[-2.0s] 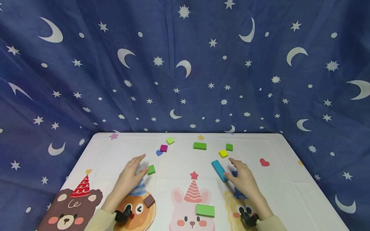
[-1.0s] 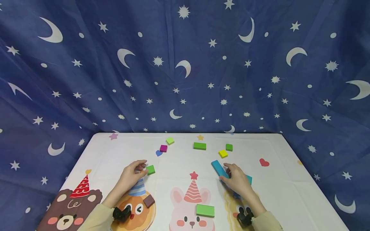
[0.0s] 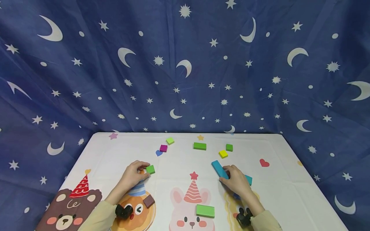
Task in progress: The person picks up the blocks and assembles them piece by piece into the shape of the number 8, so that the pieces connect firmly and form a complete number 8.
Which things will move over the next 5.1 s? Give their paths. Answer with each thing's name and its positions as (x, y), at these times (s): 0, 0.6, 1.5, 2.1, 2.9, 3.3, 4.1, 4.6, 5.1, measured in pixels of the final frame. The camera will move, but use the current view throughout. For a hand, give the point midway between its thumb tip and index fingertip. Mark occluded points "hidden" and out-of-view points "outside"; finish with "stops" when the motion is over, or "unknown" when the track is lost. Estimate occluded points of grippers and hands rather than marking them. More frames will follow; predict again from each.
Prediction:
small green square block: (150, 169) (150, 169) (152, 169) (154, 170) (161, 171) (164, 172) (170, 174) (174, 175) (177, 174)
long blue block: (220, 171) (220, 170) (218, 170) (215, 169) (210, 168) (207, 168) (202, 167) (199, 166) (196, 165)
left hand: (149, 169) (149, 169) (151, 169) (153, 169) (160, 171) (163, 172) (170, 174) (173, 174) (176, 173)
right hand: (221, 173) (221, 173) (219, 173) (217, 172) (212, 170) (209, 170) (205, 168) (202, 167) (199, 166)

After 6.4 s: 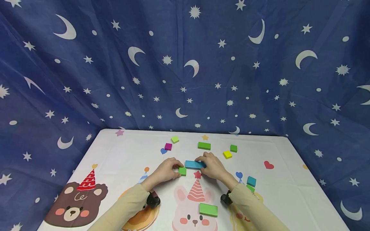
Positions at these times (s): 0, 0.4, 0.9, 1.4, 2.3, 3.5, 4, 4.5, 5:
right hand: (198, 165) (198, 165) (198, 166) (198, 165) (200, 163) (221, 165) (232, 167) (242, 172) (249, 177)

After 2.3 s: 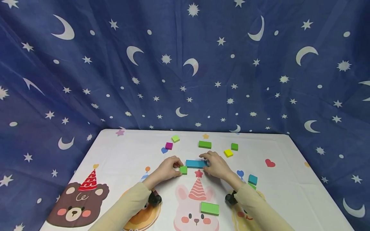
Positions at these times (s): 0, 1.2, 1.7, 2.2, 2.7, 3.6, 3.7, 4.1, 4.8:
right hand: (201, 162) (222, 164) (232, 166) (243, 171) (250, 176) (253, 179) stops

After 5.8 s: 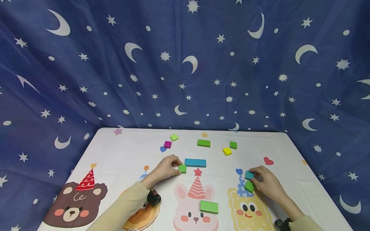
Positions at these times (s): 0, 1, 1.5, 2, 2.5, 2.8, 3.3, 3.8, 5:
small blue square block: (249, 175) (241, 171) (236, 169) (231, 168) (226, 168) (223, 167) (218, 168) (215, 169) (209, 170)
right hand: (249, 176) (241, 170) (236, 169) (232, 167) (227, 166) (223, 166) (218, 167) (214, 168) (209, 169)

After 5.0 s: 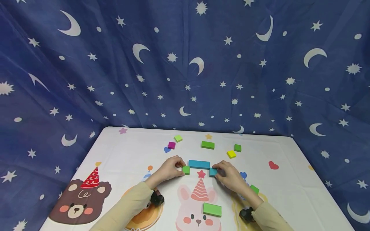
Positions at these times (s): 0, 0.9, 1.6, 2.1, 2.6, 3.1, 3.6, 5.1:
left hand: (184, 170) (184, 170) (185, 170) (184, 168) (182, 165) (175, 164) (165, 171) (158, 190)

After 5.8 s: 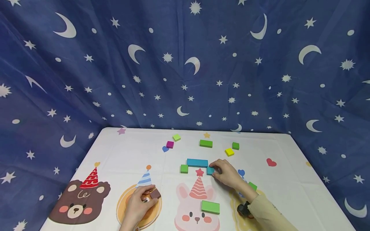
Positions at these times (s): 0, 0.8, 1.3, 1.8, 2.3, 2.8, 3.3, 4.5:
brown square block: (155, 194) (155, 195) (155, 194) (159, 192) (167, 189) (174, 185) (181, 181) (186, 179)
left hand: (157, 193) (156, 195) (156, 195) (159, 193) (166, 190) (174, 186) (180, 181) (185, 180)

